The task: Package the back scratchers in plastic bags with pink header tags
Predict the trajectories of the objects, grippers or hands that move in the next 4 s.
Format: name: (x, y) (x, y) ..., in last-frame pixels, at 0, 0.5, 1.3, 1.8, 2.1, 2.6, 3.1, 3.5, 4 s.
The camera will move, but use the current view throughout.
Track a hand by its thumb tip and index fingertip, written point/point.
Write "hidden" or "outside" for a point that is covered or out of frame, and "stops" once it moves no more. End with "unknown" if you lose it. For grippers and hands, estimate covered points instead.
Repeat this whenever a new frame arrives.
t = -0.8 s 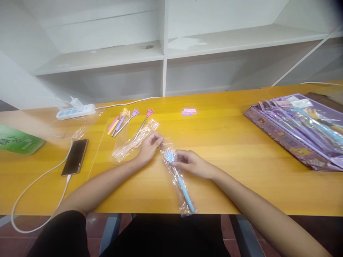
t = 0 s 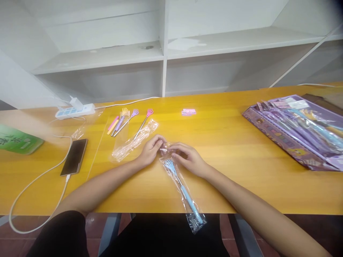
pink header tag: (189, 111) (189, 111) (195, 111) (177, 131) (174, 133) (172, 138) (172, 141) (171, 144) (170, 144)
left hand: (163, 140)/(165, 143) (170, 150)/(173, 142) (159, 138)/(170, 134) (153, 133)/(170, 134) (154, 132)/(171, 134) (153, 133)/(169, 135) (156, 134)/(171, 135) (155, 134)/(170, 134) (154, 133)/(169, 133)
right hand: (173, 154)/(167, 150) (184, 132)/(181, 127) (197, 110)/(198, 111) (181, 132)/(183, 133) (179, 134)/(182, 135) (177, 138)/(176, 137) (179, 139)/(171, 138) (177, 143)/(168, 139) (176, 144)/(169, 140)

